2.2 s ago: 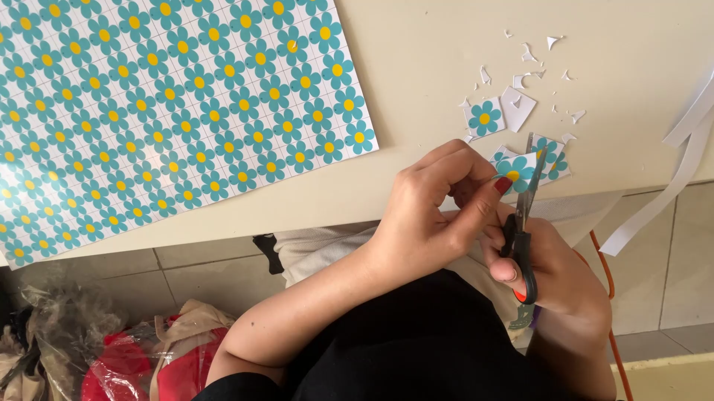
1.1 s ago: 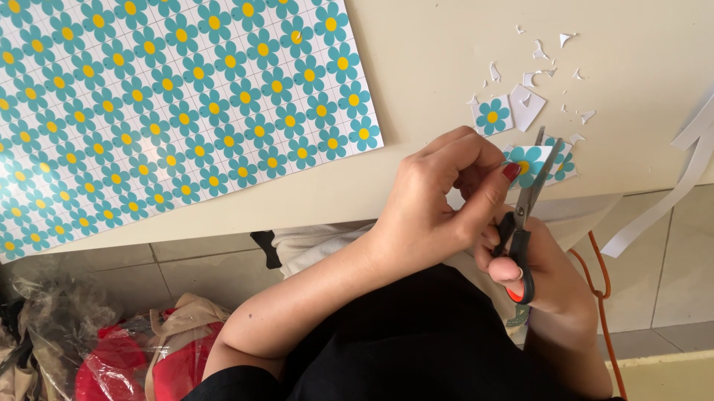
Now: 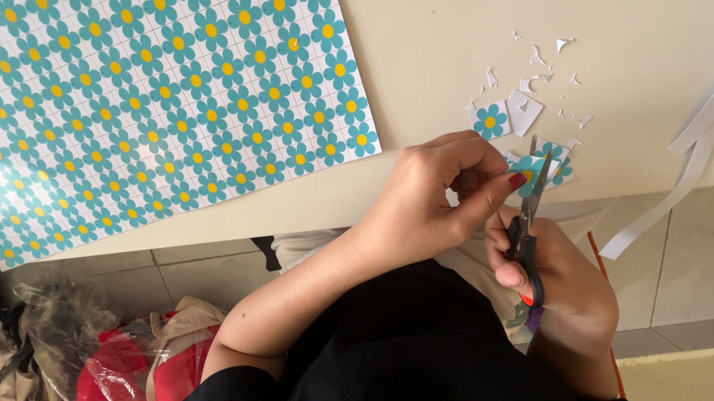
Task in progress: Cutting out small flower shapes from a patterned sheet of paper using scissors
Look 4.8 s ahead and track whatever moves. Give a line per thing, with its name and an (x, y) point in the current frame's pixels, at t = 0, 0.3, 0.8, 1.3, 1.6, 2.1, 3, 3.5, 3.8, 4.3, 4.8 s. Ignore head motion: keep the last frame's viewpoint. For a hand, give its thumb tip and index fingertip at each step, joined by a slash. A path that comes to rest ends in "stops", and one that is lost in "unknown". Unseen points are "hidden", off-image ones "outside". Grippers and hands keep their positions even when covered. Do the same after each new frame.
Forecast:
right hand: (497, 269)/(509, 254) (496, 266)/(510, 254) (496, 267)/(508, 253) (506, 261)/(504, 254) (504, 268)/(505, 255) (494, 266)/(510, 260) (506, 266)/(504, 257) (487, 271)/(509, 264) (490, 273)/(508, 265) (489, 270)/(506, 263) (484, 279)/(497, 268)

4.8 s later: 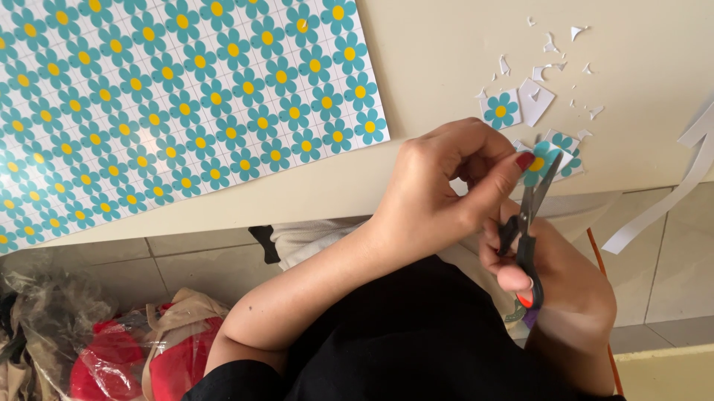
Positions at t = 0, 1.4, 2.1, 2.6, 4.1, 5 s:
black and orange scissors: (527, 218) (627, 121) (531, 233) (534, 243) (518, 244) (524, 245)
small teal paper flower cutout: (537, 164) (505, 144) (534, 153) (533, 188) (510, 197) (513, 203)
left hand: (525, 160)/(504, 181) (480, 134)/(487, 123) (531, 131)/(510, 72) (534, 170)/(554, 122) (514, 179)/(517, 202) (509, 175)/(514, 199)
right hand: (491, 271)/(503, 260) (528, 146)/(529, 155) (523, 284)/(516, 263) (530, 293)/(530, 273) (526, 295)/(512, 269) (508, 312)/(506, 270)

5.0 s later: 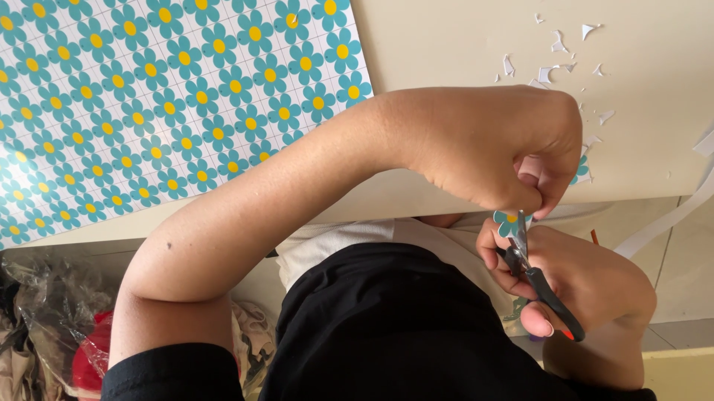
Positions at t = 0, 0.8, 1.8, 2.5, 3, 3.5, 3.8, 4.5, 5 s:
black and orange scissors: (523, 256) (521, 261) (525, 257) (530, 254) (534, 249) (534, 249) (534, 251) (533, 248) (532, 244)
small teal paper flower cutout: (512, 219) (512, 221) (517, 216) (524, 212) (529, 208) (530, 206) (530, 208) (531, 206) (530, 201)
left hand: (510, 190)/(513, 215) (526, 212)/(509, 226) (527, 199)/(521, 220) (527, 190)/(528, 214) (528, 181)/(537, 209) (533, 182)/(541, 211) (534, 187)/(542, 212) (539, 180)/(557, 211) (551, 178)/(584, 195)
right hand: (504, 325)/(504, 281) (522, 318)/(515, 284) (518, 317)/(526, 281) (521, 315)/(523, 282) (509, 316)/(523, 278) (512, 309)/(524, 277) (511, 310)/(525, 276) (506, 311)/(521, 276) (504, 307)/(521, 274)

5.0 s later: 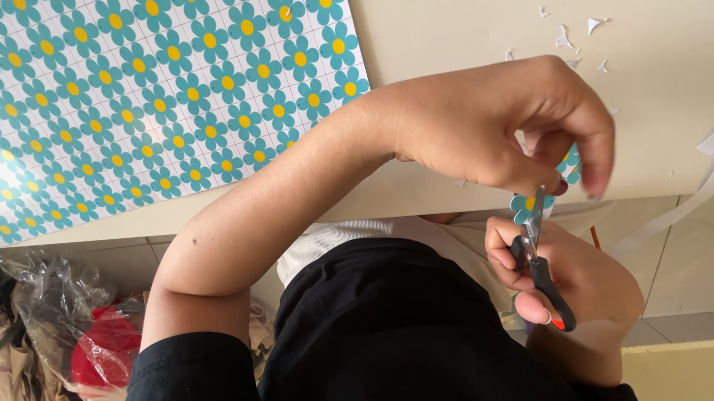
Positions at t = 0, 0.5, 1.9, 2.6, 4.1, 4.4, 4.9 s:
black and orange scissors: (532, 244) (533, 236) (530, 228) (578, 222) (522, 233) (512, 222) (524, 223)
small teal paper flower cutout: (532, 204) (539, 194) (535, 188) (566, 84) (507, 163) (512, 158) (515, 162)
left hand: (554, 181)/(588, 199) (566, 174)/(660, 159) (565, 165)/(647, 156) (588, 37)/outside (491, 172)/(503, 124) (497, 166)/(512, 123) (488, 161)/(520, 126)
right hand: (503, 308)/(520, 274) (516, 299)/(518, 264) (495, 283)/(517, 261) (534, 280)/(520, 235) (499, 305)/(484, 248) (468, 285)/(488, 258) (509, 295)/(491, 252)

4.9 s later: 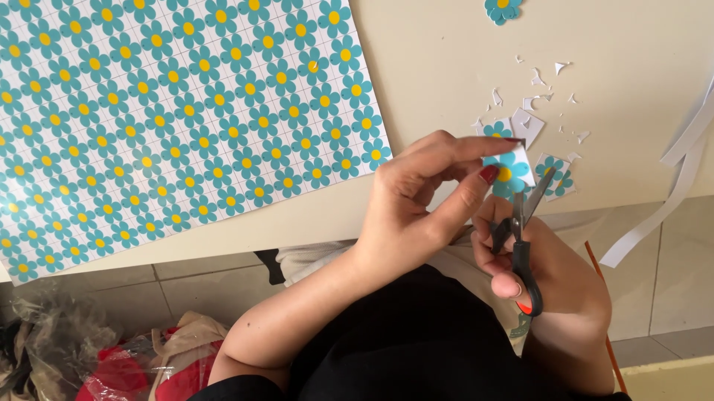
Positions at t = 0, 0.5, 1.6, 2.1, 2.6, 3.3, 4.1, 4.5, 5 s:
black and orange scissors: (519, 227) (518, 227) (527, 230) (525, 221) (525, 210) (637, 183) (614, 189) (523, 223) (520, 219)
small teal paper flower cutout: (505, 174) (515, 187) (525, 202) (523, 197) (521, 186) (509, 192) (507, 172) (510, 175) (517, 181)
left hand: (484, 174)/(506, 145) (495, 184)/(497, 154) (509, 205)/(517, 183) (512, 205)/(504, 194) (513, 194)/(509, 176) (501, 187)/(503, 146) (493, 184)/(491, 201) (493, 191)/(486, 208) (498, 197)/(487, 216)
right hand: (513, 286)/(493, 259) (480, 280)/(488, 256) (505, 287)/(511, 264) (479, 259)/(500, 259) (483, 242)/(502, 257) (546, 194)/(534, 189) (570, 214)/(527, 196) (500, 280)/(493, 274) (497, 277)/(494, 272)

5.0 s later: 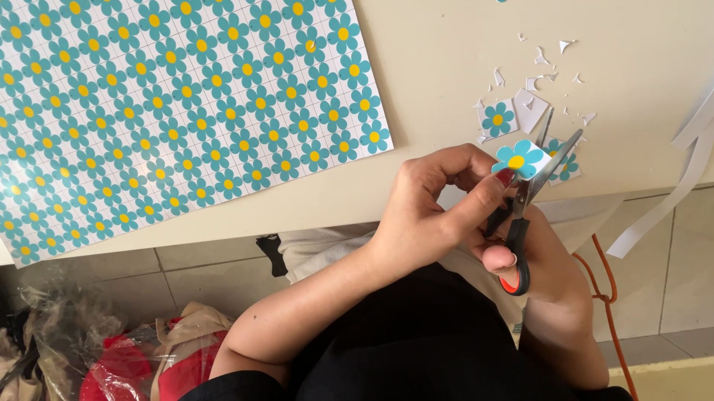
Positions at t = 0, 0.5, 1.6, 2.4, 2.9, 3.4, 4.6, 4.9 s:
black and orange scissors: (521, 203) (520, 200) (525, 208) (532, 219) (536, 219) (536, 215) stops
small teal paper flower cutout: (518, 162) (515, 159) (520, 171) (525, 182) stops
left hand: (498, 179)/(487, 198) (501, 176)/(488, 201) (508, 185)/(495, 213) (518, 197)/(507, 217) (514, 198)/(509, 216) (508, 197)/(509, 210) (516, 197)/(504, 219) (517, 199)/(506, 221)
right hand: (495, 260)/(495, 259) (493, 251)/(499, 256) (493, 259)/(499, 262) (502, 266)/(522, 267) (496, 267)/(527, 267) (488, 259)/(524, 265) (509, 261)/(513, 267) (512, 264)/(516, 268)

